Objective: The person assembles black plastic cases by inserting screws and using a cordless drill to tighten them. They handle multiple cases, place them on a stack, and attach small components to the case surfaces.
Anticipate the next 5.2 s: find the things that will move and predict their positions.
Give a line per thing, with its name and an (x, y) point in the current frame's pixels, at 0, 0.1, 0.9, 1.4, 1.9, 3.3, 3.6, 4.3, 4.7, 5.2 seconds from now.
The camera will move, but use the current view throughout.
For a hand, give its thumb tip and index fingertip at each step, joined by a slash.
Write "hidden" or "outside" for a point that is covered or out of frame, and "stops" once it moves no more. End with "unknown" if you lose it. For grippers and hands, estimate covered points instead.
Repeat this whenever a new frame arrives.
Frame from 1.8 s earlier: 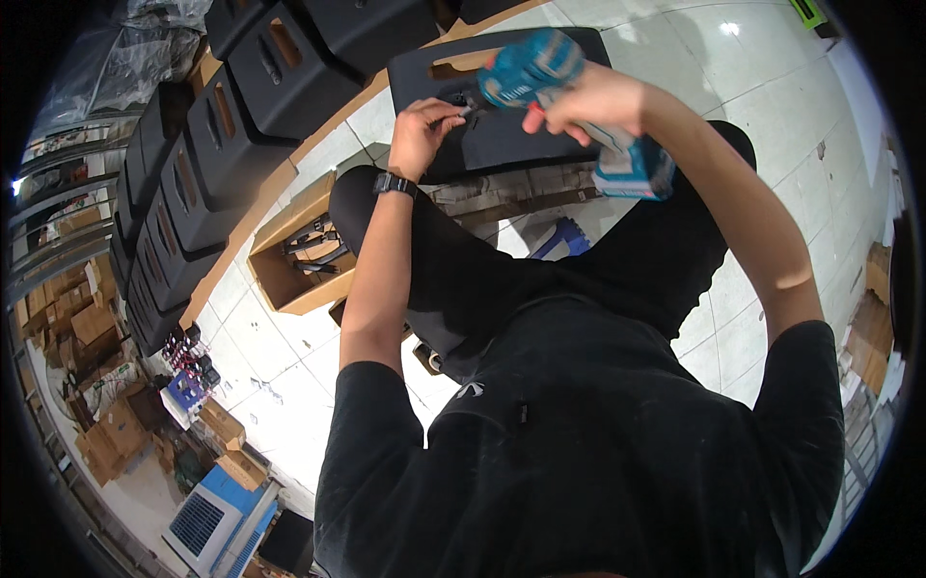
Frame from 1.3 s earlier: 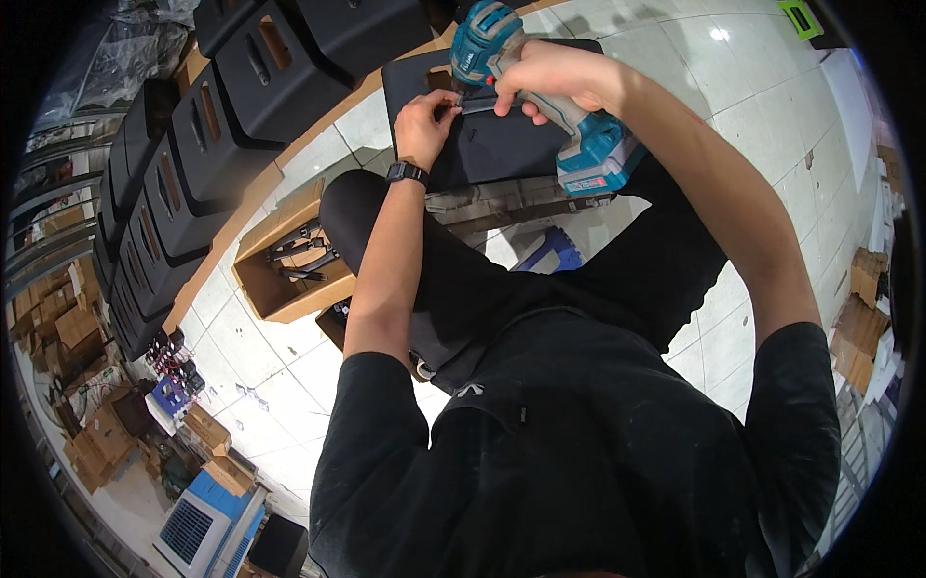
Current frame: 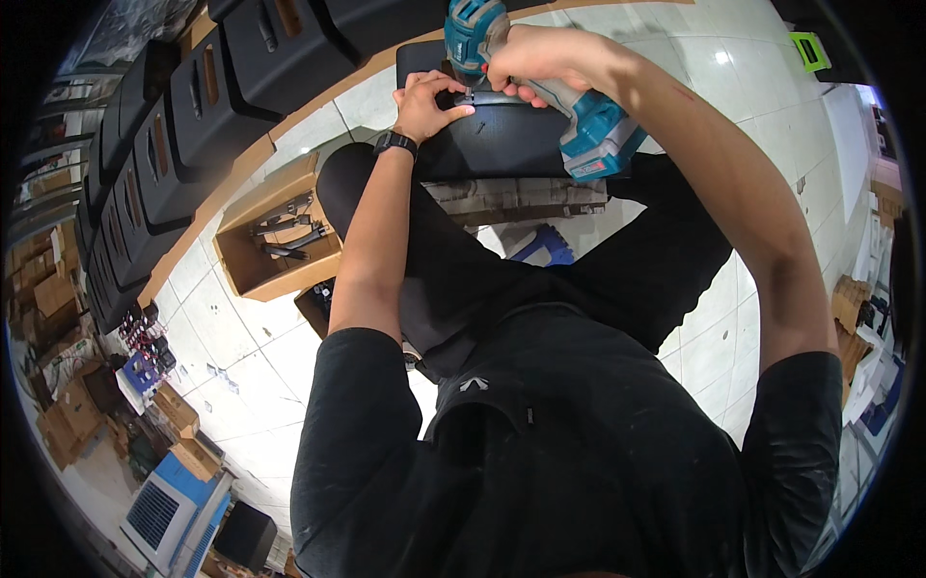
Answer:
teal cordless drill: (524, 72) (522, 74) (523, 75) (523, 73) (515, 66) (733, 166) (733, 167) (671, 108) (663, 108) (646, 112)
small black screw: (480, 129) (480, 129) (480, 129) (480, 129) hidden (601, 125) (599, 131) (595, 99) (593, 100) hidden
left hand: (472, 115)/(463, 92) (472, 116)/(462, 94) (474, 112)/(457, 93) (473, 113)/(459, 90) (489, 131)/(478, 121) (561, 122)/(563, 114) (560, 126)/(566, 120) (565, 97)/(565, 91) (566, 100)/(563, 92) (580, 220)/(577, 209)
right hand: (494, 87)/(503, 88) (497, 85)/(501, 87) (491, 84)/(492, 85) (492, 81)/(494, 81) (501, 85)/(499, 85) (720, 201)/(698, 185) (719, 202)/(697, 188) (653, 115)/(648, 106) (647, 116)/(640, 105) (625, 104)/(628, 103)

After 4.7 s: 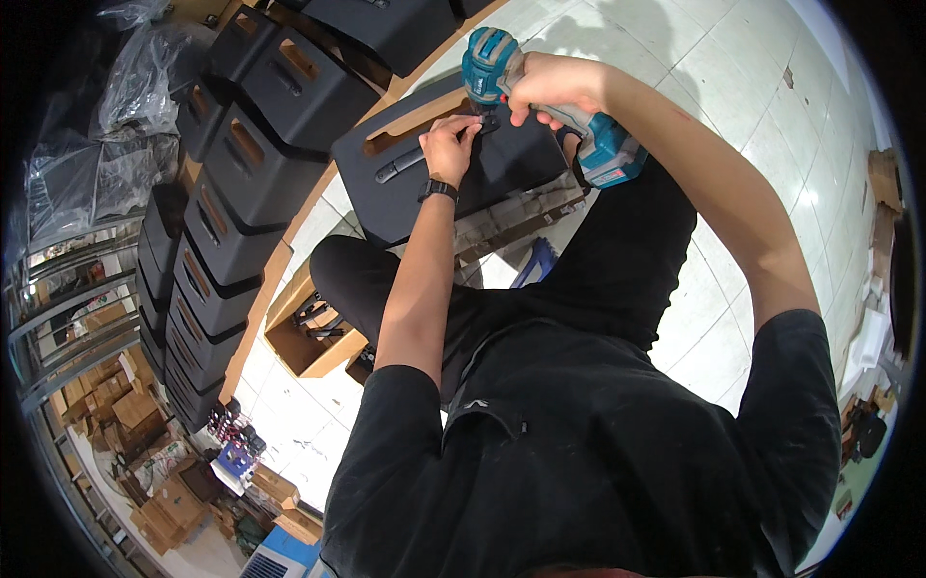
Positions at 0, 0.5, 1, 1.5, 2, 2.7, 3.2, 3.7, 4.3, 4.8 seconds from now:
teal cordless drill: (532, 95) (526, 108) (509, 73) (514, 90) stops
left hand: (479, 127)/(475, 121) (503, 243)/(502, 233) (521, 397)/(526, 372) (532, 394)/(535, 389) (533, 337)/(527, 325) (523, 363)/(520, 353) (524, 385)/(524, 367) (510, 361)/(503, 352) (534, 387)/(524, 356) (533, 347)/(522, 345)
right hand: (516, 115)/(512, 106) (503, 112)/(505, 109) (484, 86)/(491, 85) (487, 98)/(491, 99) (490, 103)/(492, 103) (499, 102)/(499, 101) (494, 106)/(494, 102) (497, 103)/(499, 102) stops

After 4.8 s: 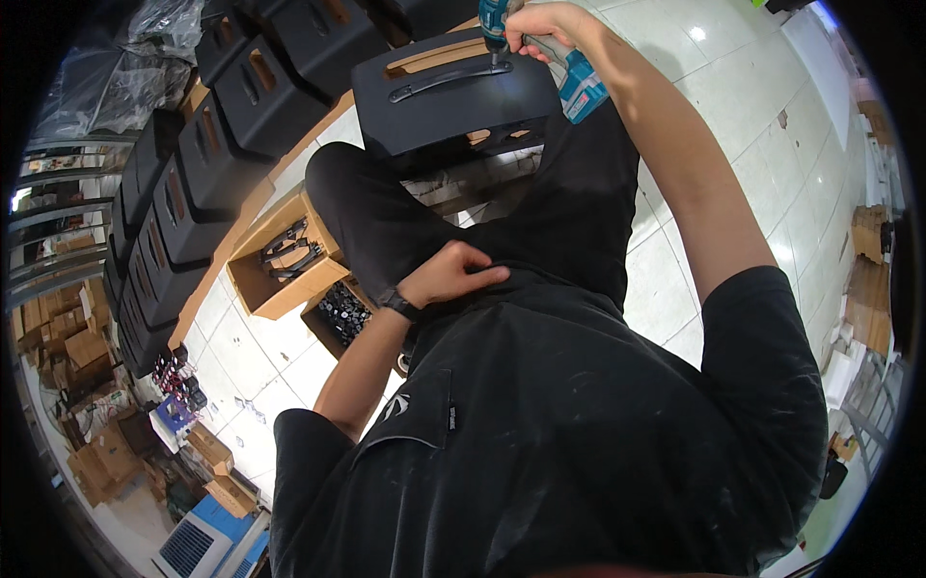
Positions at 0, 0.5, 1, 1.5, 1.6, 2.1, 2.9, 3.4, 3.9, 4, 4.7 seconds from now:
teal cordless drill: (532, 46) (538, 40) (531, 33) (537, 34) (538, 33) (505, 47) (295, 394) (373, 380) (372, 378) (365, 386) hidden
left hand: (509, 274)/(496, 279) (532, 222)/(530, 244) (513, 198)/(524, 218) (508, 194)/(526, 205) (509, 195)/(527, 205) (427, 154)/(453, 136) (286, 387)/(293, 398) (351, 381)/(369, 385) (351, 376)/(365, 380) (347, 379)/(362, 388) (493, 112)/(478, 88)
right hand: (515, 47)/(518, 47) (514, 48)/(517, 44) (514, 47)/(521, 47) (523, 52)/(524, 48) (522, 50)/(524, 47) (498, 76)/(477, 47) (489, 91)/(456, 65) (605, 87)/(593, 62) (603, 96)/(591, 73) (609, 87)/(599, 63) (599, 102)/(604, 94)

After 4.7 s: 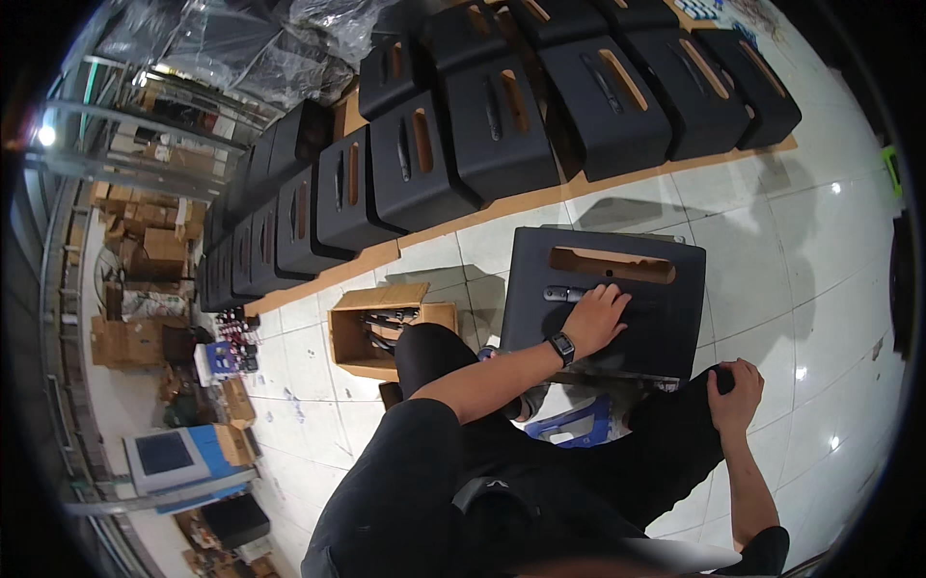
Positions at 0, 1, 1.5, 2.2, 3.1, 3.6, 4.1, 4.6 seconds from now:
black plastic speaker case with handle: (605, 301) (314, 401) (316, 493) (284, 481) (128, 332) (190, 311) (159, 263) (140, 165)
left hand: (624, 331)/(622, 297) (322, 438)/(318, 424) (321, 499)/(319, 505) (290, 497)/(306, 527) (133, 336)/(128, 357) (181, 313)/(185, 332) (155, 261)/(156, 276) (127, 158)/(127, 170)
right hand: (715, 371)/(724, 363) (818, 323)/(816, 309) (785, 407)/(784, 403) (509, 200)/(521, 208) (399, 131)/(406, 133) (407, 248)/(413, 252) (245, 260)/(259, 262) (269, 345)/(283, 347)

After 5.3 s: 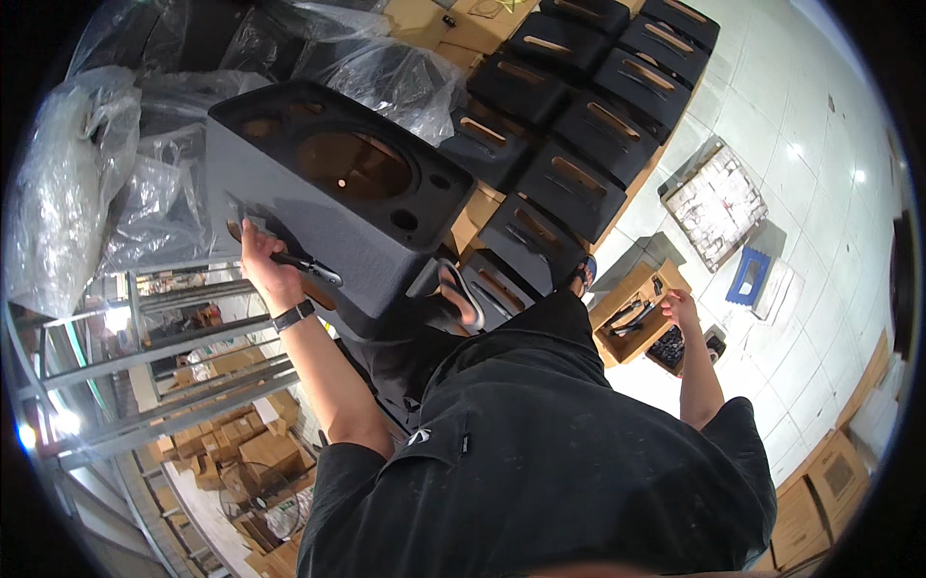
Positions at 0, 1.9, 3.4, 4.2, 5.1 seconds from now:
black plastic speaker case with handle: (333, 195) (424, 195) (438, 196) stops
left hand: (243, 221)/(253, 239) (415, 189)/(415, 198) (415, 252)/(413, 241) (418, 268)/(419, 255) (415, 292)/(416, 285)
right hand: (664, 297)/(663, 292) (525, 314)/(533, 314) (515, 258)/(526, 261) (495, 244)/(506, 249) (521, 258)/(530, 262)

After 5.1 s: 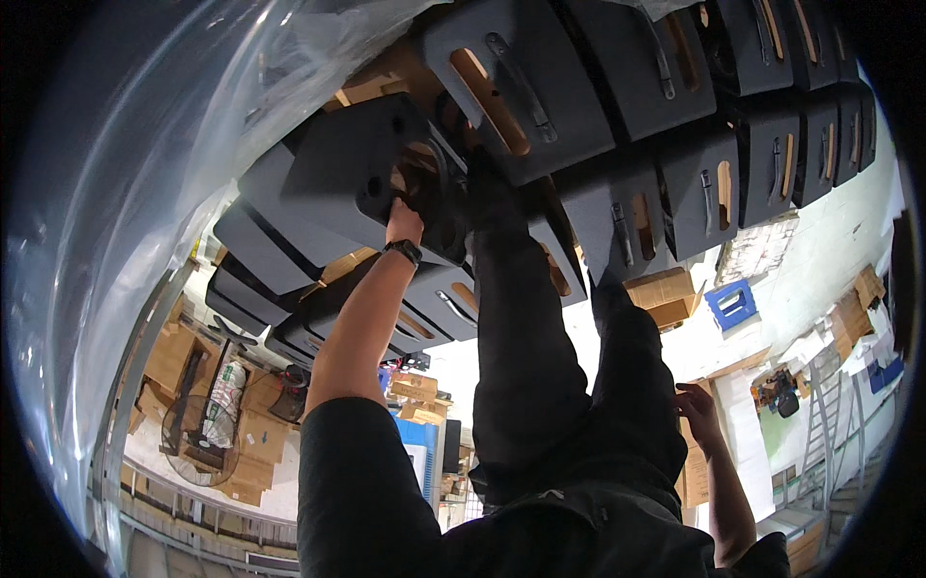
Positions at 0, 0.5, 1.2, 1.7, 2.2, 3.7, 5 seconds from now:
black plastic speaker case: (373, 176) (340, 239) (768, 520) (783, 493) (736, 512) (808, 401) (791, 288)
left hand: (409, 244)/(406, 225) (353, 332)/(340, 305) outside (724, 559)/(737, 561) (708, 558)/(722, 557) (808, 424)/(810, 397) (778, 304)/(775, 283)
right hand: (678, 398)/(676, 388) (682, 382)/(681, 369) (725, 367)/(686, 325) (757, 417)/(771, 400) (730, 461)/(743, 448) (776, 415)/(777, 396) (738, 358)/(732, 351)

